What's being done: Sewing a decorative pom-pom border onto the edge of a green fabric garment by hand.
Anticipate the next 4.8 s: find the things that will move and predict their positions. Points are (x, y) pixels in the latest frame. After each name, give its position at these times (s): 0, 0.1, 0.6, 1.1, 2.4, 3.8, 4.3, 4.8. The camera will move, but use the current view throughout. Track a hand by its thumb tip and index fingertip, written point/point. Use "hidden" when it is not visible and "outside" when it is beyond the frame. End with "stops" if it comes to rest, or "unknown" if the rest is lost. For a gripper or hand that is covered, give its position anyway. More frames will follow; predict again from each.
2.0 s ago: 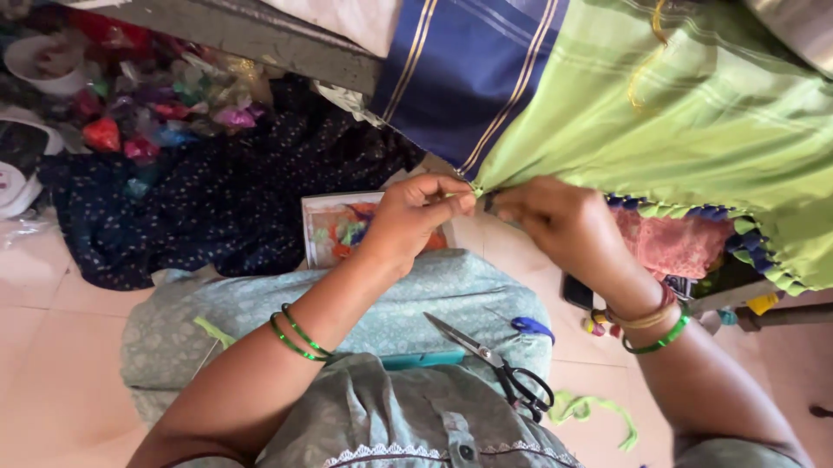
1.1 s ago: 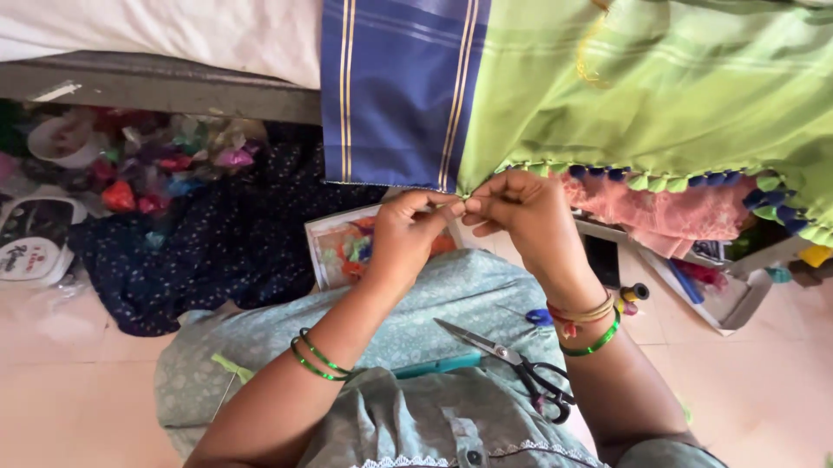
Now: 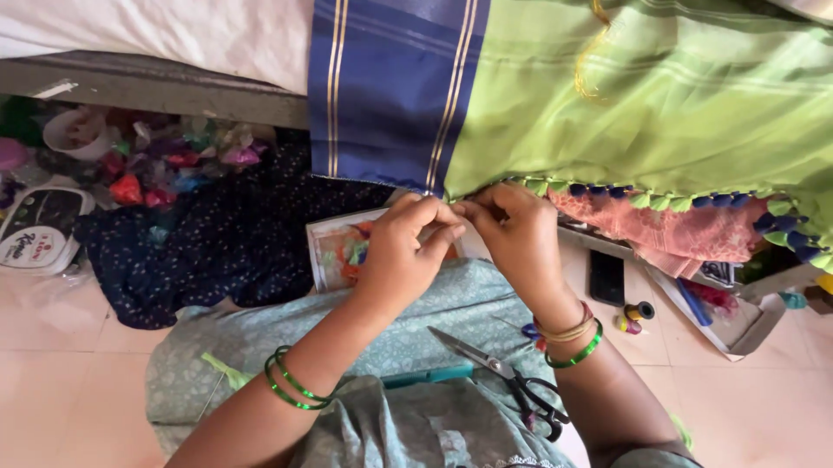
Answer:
green thread tassel: hidden hidden (446, 224) hidden (462, 231) hidden (437, 232) (451, 232)
left hand: (459, 226)/(450, 223) (458, 227)/(455, 219) (443, 211)/(437, 212) (448, 216)/(445, 214) (440, 222)/(446, 214) (463, 220)/(454, 216) (445, 217)/(439, 209) (452, 216)/(445, 215)
right hand: (466, 209)/(474, 207) (472, 222)/(475, 215) (461, 210)/(453, 195) (462, 217)/(461, 199) (502, 228)/(479, 214) (478, 205)/(479, 195) (467, 212)/(459, 200) (491, 219)/(492, 217)

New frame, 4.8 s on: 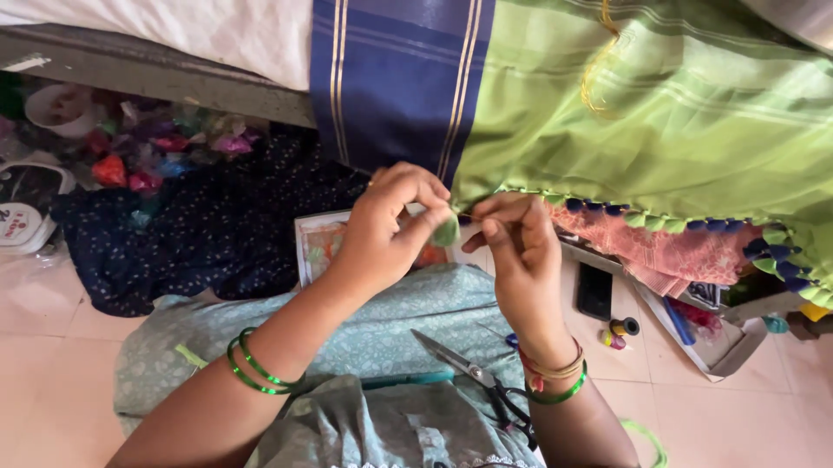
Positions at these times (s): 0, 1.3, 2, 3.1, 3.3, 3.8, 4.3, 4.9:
green and blue saree: (560, 104) (546, 135) (515, 121) (517, 100) (518, 104) (514, 104) (501, 114) (501, 114)
black-handled scissors: (484, 378) (504, 390) (508, 311) (567, 301) (565, 289) (507, 236) (501, 259) (463, 357)
green thread tassel: (446, 230) (457, 194) (416, 214) (412, 210) (415, 199) (406, 201) (404, 193) (404, 193)
left hand: (448, 215)/(442, 213) (444, 194)/(438, 194) (416, 220)/(409, 224) (446, 186)/(450, 184) (439, 198)/(447, 201) (432, 208)/(442, 212) (428, 226)/(432, 232) (402, 247)/(413, 251)
right hand: (486, 220)/(488, 218) (532, 446)/(533, 410) (541, 377)/(537, 371) (569, 352)/(586, 329) (565, 337)/(588, 304) (526, 297)/(566, 263) (518, 311)/(547, 294) (484, 354)/(482, 333)

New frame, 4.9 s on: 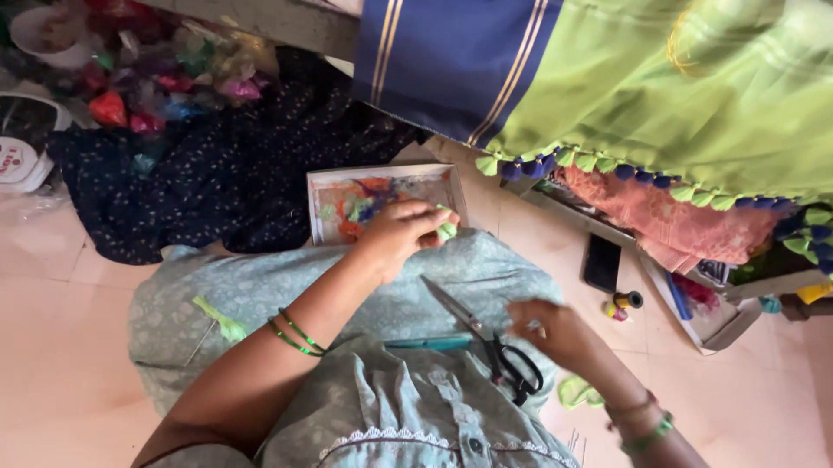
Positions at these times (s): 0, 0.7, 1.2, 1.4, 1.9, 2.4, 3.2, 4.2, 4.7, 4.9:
green and blue saree: (605, 78) (612, 78) (597, 119) stops
green thread tassel: (487, 165) (525, 164) (535, 184) stops
green thread bundle: (221, 320) (221, 320) (221, 320) (221, 320) (221, 320) (267, 296) (468, 288) (510, 273) (498, 260) (491, 283)
green thread bundle: hidden (532, 242) (601, 295) (561, 281) (438, 274) (415, 311) (441, 358) stops
sewing needle: (200, 343) (200, 343) (200, 343) (200, 343) (200, 343) hidden hidden (539, 233) stops
sewing needle: hidden hidden (586, 315) (564, 314) (507, 312) (448, 309) hidden hidden hidden hidden
left hand: (441, 214)/(452, 220) (502, 178)/(504, 190) (493, 185)/(491, 164) (442, 282)/(447, 271) (314, 298)/(320, 292) (250, 299)/(246, 299) (442, 262)/(470, 245) (473, 228)/(480, 232) (467, 224)/(477, 224) (480, 228)/(489, 231)
right hand: (513, 332)/(511, 310) (529, 268)/(529, 265) (585, 321)/(584, 320) (560, 307)/(563, 303) (481, 292)/(477, 284) (458, 309)/(454, 295) (458, 264)/(464, 240) (534, 237)/(534, 234) (530, 238)/(534, 235) (527, 244)/(531, 238)

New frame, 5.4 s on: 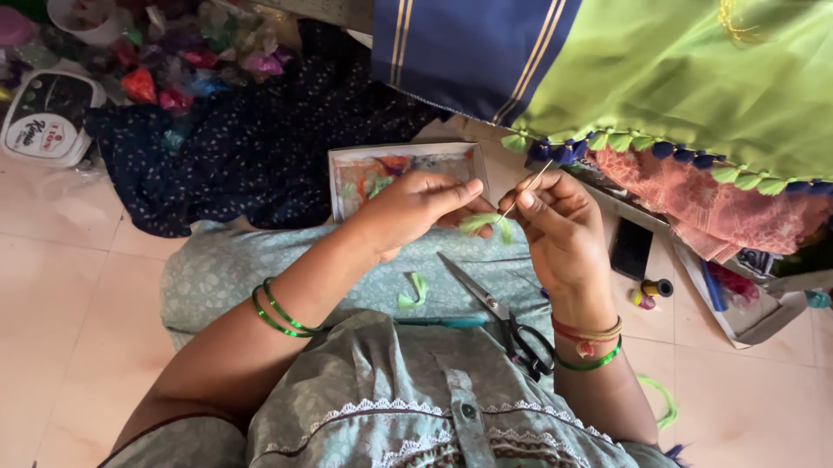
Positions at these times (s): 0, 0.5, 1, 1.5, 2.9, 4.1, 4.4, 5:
green and blue saree: (618, 68) (618, 68) (618, 68) (618, 68) (615, 60) (642, 38) (641, 36) (627, 66)
green thread bundle: (485, 224) (480, 234) (481, 233) (489, 222) (476, 202) (501, 176) (508, 158) (509, 172)
sewing needle: (527, 187) (524, 187) (513, 192) (518, 189) hidden (560, 135) (583, 132) hidden
left hand: (475, 185)/(492, 207) (475, 194)/(487, 221) (477, 227)/(479, 229) (475, 187)/(475, 181) (490, 167)/(494, 189) (492, 153)/(509, 166) (486, 148)/(504, 170) (485, 158)/(489, 164)
right hand: (527, 194)/(527, 188) (526, 194)/(522, 190) (514, 200)/(512, 194) (516, 196)/(515, 192) (495, 182)/(495, 175) (570, 123)/(567, 127) (585, 125)/(589, 124) (589, 265)/(587, 268)

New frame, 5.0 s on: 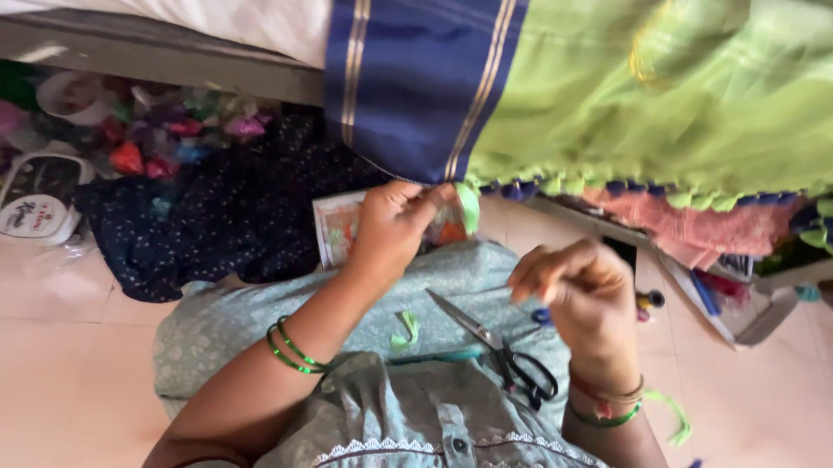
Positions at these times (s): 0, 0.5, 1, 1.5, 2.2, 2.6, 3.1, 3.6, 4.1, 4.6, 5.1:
green and blue saree: (573, 91) (461, 143) hidden hidden (551, 138) (551, 138) (551, 138) (541, 118) (547, 108) (546, 103) (554, 105)
green thread bundle: (467, 205) (474, 180) (466, 172) (466, 172) (466, 172) (466, 172) (466, 172) (466, 172) (472, 183) (450, 202) (448, 230)
green thread bundle: (406, 330) (406, 330) (406, 330) (406, 330) (423, 315) (436, 304) (447, 332) (456, 298) (466, 309) (463, 302) hidden
sewing needle: hidden hidden hidden (445, 307) (425, 296) (440, 285) (436, 304) (469, 272) (483, 282) hidden hidden
left hand: (447, 191)/(453, 196) (430, 184)/(428, 176) (351, 219)/(353, 211) (364, 247)/(371, 241) (421, 297)/(427, 285) (434, 307)/(435, 298) (418, 331)/(434, 327) (427, 169)/(425, 149) (447, 178)/(456, 182) (460, 172)/(456, 158) (456, 207)/(465, 206)
right hand: (554, 287)/(554, 290) (630, 355)/(628, 349) (612, 395)/(613, 398) (547, 286)/(547, 282) (437, 302)/(440, 296) (451, 284)/(451, 279) (437, 305)/(430, 299) (467, 276)/(466, 269) (478, 286)/(478, 282) (476, 287)/(475, 285) (477, 215)/(475, 218)

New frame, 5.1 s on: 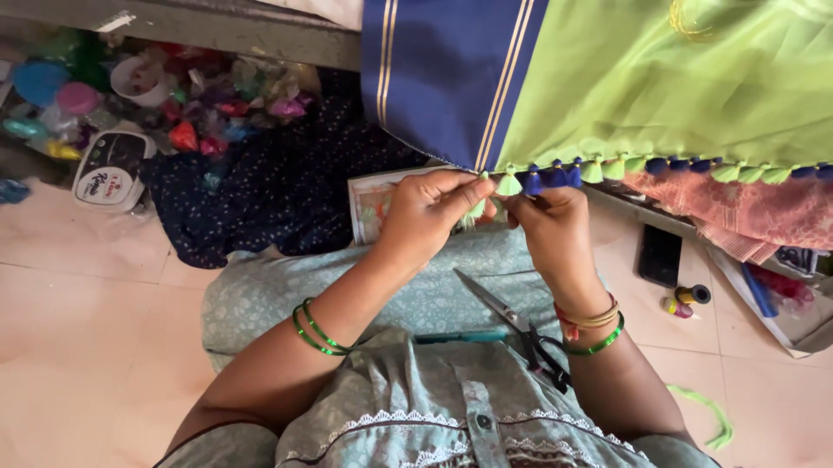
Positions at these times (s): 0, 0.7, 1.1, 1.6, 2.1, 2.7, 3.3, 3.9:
green and blue saree: (592, 81) (592, 78) (602, 75) (609, 78) (616, 75) (595, 73) (561, 106) (566, 109)
teal comb: (461, 337) (461, 337) (461, 337) (461, 337) (461, 337) (461, 337) (461, 337) (425, 339)
green thread bundle: (474, 209) (476, 212) hidden hidden hidden (471, 185) (464, 149) (471, 168)
green thread bundle: hidden hidden hidden hidden (516, 177) (476, 184) (468, 149) (477, 166)
sewing needle: hidden hidden hidden (492, 172) (587, 142) hidden hidden hidden
left hand: (484, 187)/(493, 187) (486, 192)/(496, 203) (487, 195)/(491, 196) (493, 200)/(494, 198) (491, 200)/(488, 213) (459, 177)/(472, 175) (429, 169)/(416, 143) (474, 140)/(471, 126)
right hand: (506, 199)/(504, 202) (505, 186)/(498, 185) (568, 207)/(559, 209) (513, 178)/(516, 174) (570, 140)/(572, 141) (626, 291)/(631, 292) (629, 380)/(641, 381) (444, 348)/(425, 341)

